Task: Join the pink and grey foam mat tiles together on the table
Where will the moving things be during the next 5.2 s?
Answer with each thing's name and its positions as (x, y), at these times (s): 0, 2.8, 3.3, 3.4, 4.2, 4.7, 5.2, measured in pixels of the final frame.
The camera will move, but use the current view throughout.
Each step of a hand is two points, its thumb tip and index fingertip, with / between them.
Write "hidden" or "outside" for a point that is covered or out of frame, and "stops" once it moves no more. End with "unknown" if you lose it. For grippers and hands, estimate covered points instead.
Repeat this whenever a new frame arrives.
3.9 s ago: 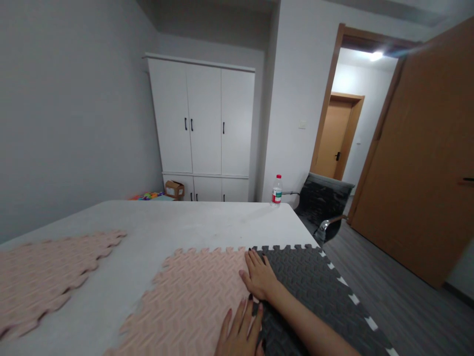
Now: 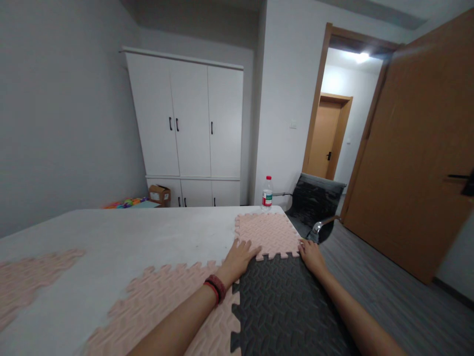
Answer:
pink foam mat tile: (22, 282) (106, 225) (203, 240) stops
left hand: (249, 256)/(259, 249) (45, 263)/(42, 273) (159, 256)/(154, 259) (162, 258)/(157, 257) (166, 266)/(168, 257) (158, 268)/(163, 258) (161, 266)/(163, 267)
right hand: (301, 247)/(300, 241) (273, 249)/(280, 238) unknown

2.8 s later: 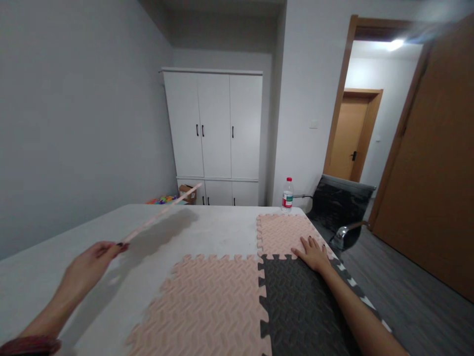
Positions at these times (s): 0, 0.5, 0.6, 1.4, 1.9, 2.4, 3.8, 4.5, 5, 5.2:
pink foam mat tile: (159, 216) (231, 235) (231, 235) (232, 232) (230, 234) (229, 233) (231, 236) (231, 229) stops
left hand: (123, 241)/(120, 249) (196, 245)/(192, 247) (199, 246)/(194, 246) (202, 254)/(202, 247) (196, 255)/(198, 247) (198, 253)/(198, 255) (237, 251)/(226, 235) (264, 250)/(260, 233) (213, 233)/(203, 230) (216, 236)/(204, 228)

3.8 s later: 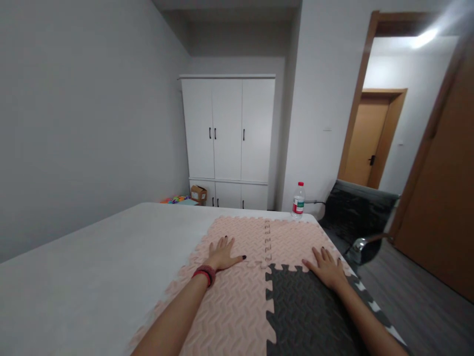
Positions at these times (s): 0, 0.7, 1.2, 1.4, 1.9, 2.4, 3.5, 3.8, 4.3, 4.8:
left hand: (243, 256)/(233, 238) (272, 257)/(268, 238) (220, 235)/(210, 231) (223, 238)/(212, 230) (254, 242)/(249, 228) (268, 245)/(270, 237) (273, 226)/(272, 220) (273, 227)/(272, 220) (270, 242)/(272, 234) (270, 255)/(273, 244)
right hand: (305, 261)/(314, 248) (305, 258)/(313, 246) (335, 258)/(339, 250) (333, 263)/(337, 253) stops

